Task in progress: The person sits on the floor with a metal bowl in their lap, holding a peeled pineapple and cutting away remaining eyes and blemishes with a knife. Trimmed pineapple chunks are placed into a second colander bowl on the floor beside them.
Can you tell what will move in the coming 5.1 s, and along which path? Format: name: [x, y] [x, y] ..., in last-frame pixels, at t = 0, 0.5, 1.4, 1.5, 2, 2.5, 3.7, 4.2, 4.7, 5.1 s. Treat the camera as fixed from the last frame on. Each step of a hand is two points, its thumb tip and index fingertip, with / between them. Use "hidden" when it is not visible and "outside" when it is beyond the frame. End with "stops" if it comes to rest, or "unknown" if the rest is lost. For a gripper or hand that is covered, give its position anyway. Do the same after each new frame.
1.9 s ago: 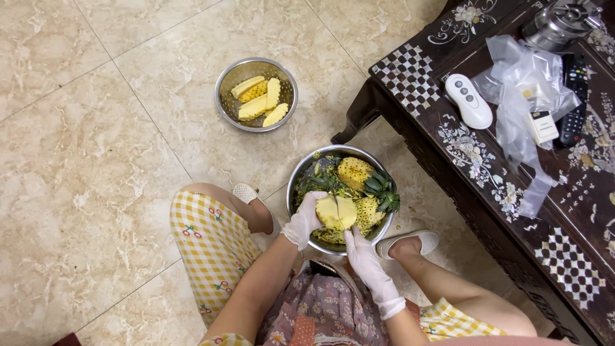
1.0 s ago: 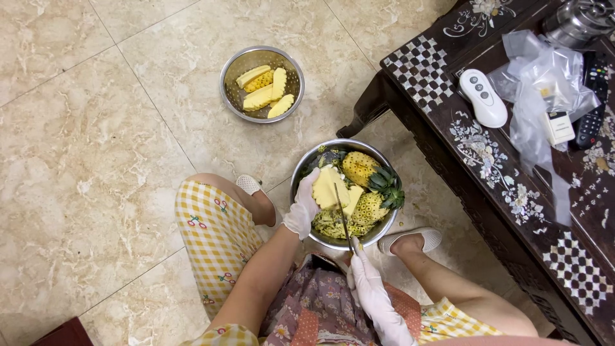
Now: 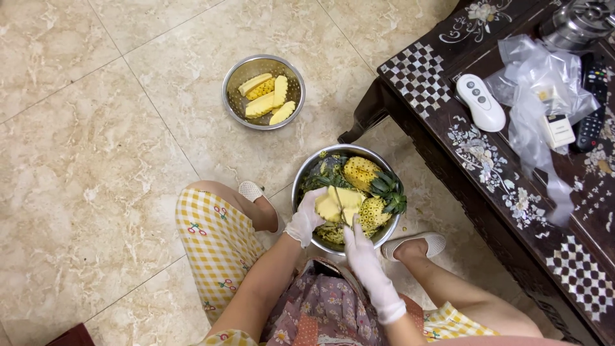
dark-bladed knife: [342, 210] [334, 223] [335, 205] [336, 205] [333, 202] [338, 192] [319, 227] [323, 239] [354, 217] [354, 207]
steel colander: [263, 92] [263, 92] [263, 92] [257, 91] [262, 129] [254, 152] stops
yellow pineapple wedge: [329, 208] [329, 193] [267, 115] [272, 172] stops
yellow pineapple wedge: [350, 198] [325, 170] [325, 170] [325, 170] [325, 170] [317, 178] [315, 186] [318, 204] [279, 181] [248, 147]
yellow pineapple wedge: [350, 215] [350, 215] [350, 215] [350, 215] [350, 215] [350, 215] [350, 215] [350, 215] [350, 215] [339, 202]
left hand: [323, 186]/[336, 187] [322, 183]/[330, 181] [281, 117]/[273, 112] [282, 131]/[269, 115] [285, 163]/[283, 159] [307, 176]/[320, 170] [311, 180]/[317, 182] [314, 201]/[319, 207] [304, 179]/[297, 183] [336, 215]/[332, 197]
right hand: [347, 229]/[353, 220] [342, 258]/[363, 234] [339, 223]/[348, 216] [339, 219]/[348, 212] [331, 210]/[343, 204] [330, 214]/[333, 211] [330, 264]/[348, 236] [330, 275]/[346, 252] [355, 238]/[365, 230] [354, 223]/[360, 219]

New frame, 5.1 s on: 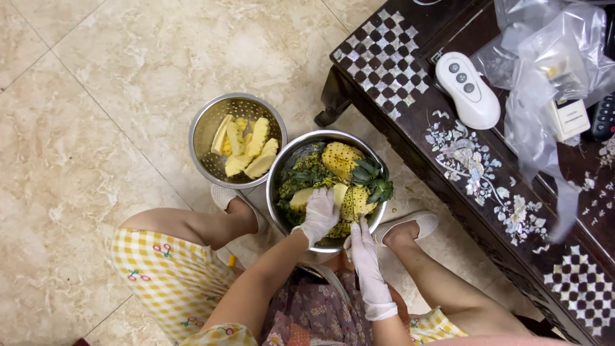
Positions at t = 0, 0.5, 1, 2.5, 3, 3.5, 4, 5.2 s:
dark-bladed knife: [354, 204] [360, 209] [352, 223] [344, 227] [338, 209] [344, 207] [338, 213] [354, 216]
yellow pineapple wedge: [338, 195] [335, 196] [327, 186] [299, 173] [253, 123] stops
large peeled pineapple chunk: [302, 199] [302, 199] [302, 199] [302, 199] [313, 196] [316, 194] [310, 188] [325, 211]
left hand: [336, 208]/[330, 188] [335, 211]/[329, 192] [325, 191]/[337, 188] [302, 196]/[298, 175] [314, 209]/[309, 186] [313, 203]/[317, 181] [298, 198]/[314, 178] [307, 201]/[311, 187]
right hand: [354, 225]/[361, 215] [357, 228]/[364, 219] [351, 253]/[361, 229] [344, 254]/[355, 231] [343, 231]/[342, 224] [342, 231]/[343, 223] [336, 238]/[341, 229] [343, 257]/[351, 227]

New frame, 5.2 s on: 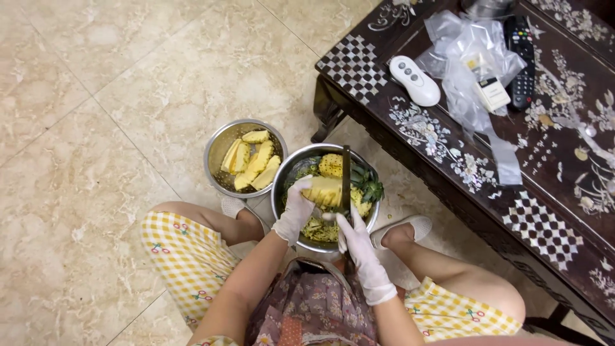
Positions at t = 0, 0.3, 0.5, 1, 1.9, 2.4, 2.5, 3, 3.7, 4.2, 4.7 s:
dark-bladed knife: [346, 183] [323, 221] [327, 234] [325, 230] [331, 224] [343, 210] [331, 219] [323, 218] [331, 227] [347, 219] [312, 231]
large peeled pineapple chunk: [324, 191] [323, 199] [320, 196] [323, 204] [326, 223] [326, 220] [323, 209] [325, 205] [332, 220] [320, 213] [311, 198]
yellow pineapple wedge: hidden hidden hidden hidden hidden hidden hidden [330, 207] [337, 218] [327, 205] [313, 228]
left hand: [308, 182]/[311, 174] [310, 190]/[320, 187] [307, 188]/[310, 181] [307, 192]/[314, 188] [317, 211]/[327, 216] [319, 206]/[330, 203] [313, 196]/[320, 195] [312, 190]/[317, 190] [326, 204]/[336, 208] [320, 196]/[329, 201] [296, 191]/[308, 188]
right hand: [340, 215]/[346, 196] [338, 262]/[339, 235] [346, 272]/[347, 245] [342, 262]/[346, 240] [339, 240]/[345, 228] [354, 234]/[348, 237] [345, 249]/[343, 235] [334, 253]/[339, 233] [338, 237]/[347, 227] [350, 235]/[350, 234] [325, 265]/[339, 235]

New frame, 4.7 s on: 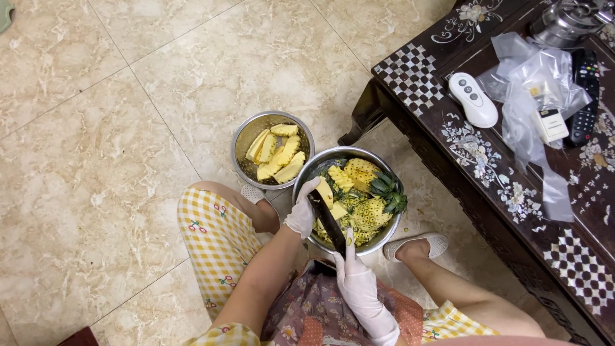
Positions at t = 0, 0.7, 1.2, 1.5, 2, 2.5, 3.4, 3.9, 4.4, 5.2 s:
dark-bladed knife: [327, 221] [353, 212] [344, 200] [342, 202] [349, 199] [351, 204] [364, 184] [339, 212] [348, 220] [356, 191]
large peeled pineapple chunk: [324, 192] [336, 197] [330, 215] [324, 217] [277, 142] stops
ridged pineapple wedge: [340, 178] [340, 178] [340, 178] [340, 178] [340, 178] [341, 181] [336, 190] [326, 183] [331, 213] [266, 159]
yellow pineapple wedge: [337, 210] [337, 210] [337, 210] [337, 210] [337, 210] [337, 210] [337, 210] [337, 210] [335, 201] [333, 191]
left hand: [315, 180]/[325, 180] [342, 208]/[339, 173] [339, 214]/[320, 184] [333, 212]/[316, 193] [324, 154]/[318, 151] [345, 166]/[321, 169] [330, 187]/[338, 175] [318, 167]/[321, 165] [339, 200]/[344, 197] [330, 205]/[328, 192]
right hand: [335, 256]/[353, 229] [360, 248]/[372, 226] [350, 226]/[355, 219] [347, 216]/[345, 216] [351, 217]/[345, 220] [355, 222]/[354, 224] [366, 206]/[363, 200] [346, 246]/[362, 220] [352, 232]/[359, 217] [359, 213]/[359, 209]

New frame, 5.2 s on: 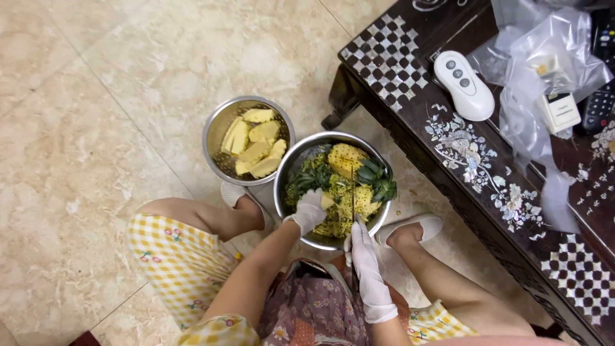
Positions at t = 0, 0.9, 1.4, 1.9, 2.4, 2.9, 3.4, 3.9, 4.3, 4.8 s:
dark-bladed knife: [353, 197] [332, 217] [333, 227] [349, 208] [336, 224] [300, 239] [327, 228] [334, 210] [334, 219] [335, 229]
peeled whole pineapple with leafy crown: [352, 162] [352, 162] [352, 162] [352, 162] [352, 162] [352, 162] [352, 162] [352, 162] [335, 165] [334, 165]
yellow pineapple wedge: [326, 201] [327, 184] [324, 196] [315, 202] [271, 179] [292, 188] [319, 221] [265, 159] stops
left hand: [326, 208]/[323, 194] [330, 200]/[318, 175] [328, 210]/[316, 187] [322, 205]/[313, 191] [264, 171]/[273, 172] [285, 176]/[286, 176] [315, 207]/[321, 211] [296, 168]/[297, 173] [358, 159]/[359, 168] [339, 166]/[342, 175]
right hand: [356, 225]/[357, 216] [338, 252]/[357, 227] [340, 263]/[354, 238] [356, 235]/[348, 234] [341, 251]/[353, 232] [313, 272]/[328, 244] [329, 240]/[341, 222] [339, 238]/[337, 227] [329, 229]/[330, 223] [332, 239]/[338, 234]

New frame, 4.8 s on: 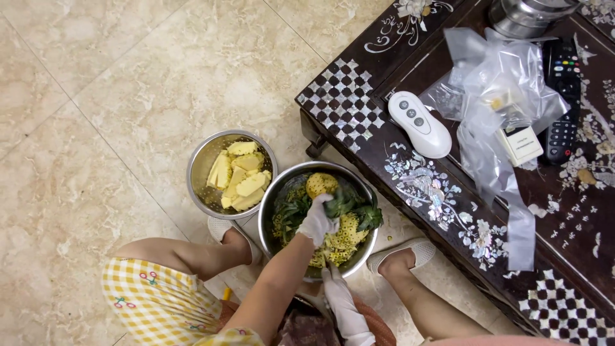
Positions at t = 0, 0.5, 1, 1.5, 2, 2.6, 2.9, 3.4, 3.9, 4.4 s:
dark-bladed knife: [327, 261] [339, 256] [312, 301] [302, 265] [321, 243] [342, 296] [325, 273] [316, 253] [332, 281] [353, 311]
peeled whole pineapple with leafy crown: [327, 190] [318, 209] [309, 229] [305, 233] [308, 247] [322, 264] [304, 247] [299, 248] [302, 243] [335, 262]
left hand: [329, 194]/[334, 202] [305, 232]/[316, 227] [299, 255]/[307, 249] [297, 250]/[310, 251] [304, 273]/[320, 274] [302, 297]/[298, 249] [299, 289]/[290, 242] [292, 290]/[285, 244] [288, 285]/[288, 243] [296, 287]/[308, 271]
right hand: [323, 274]/[332, 266] [340, 265]/[348, 258] [323, 344]/[341, 318] [313, 308]/[330, 280] [328, 278]/[339, 258] [356, 267]/[333, 272] [332, 330]/[357, 301] [323, 304]/[340, 274] [337, 316]/[343, 284] [359, 264]/[345, 272]

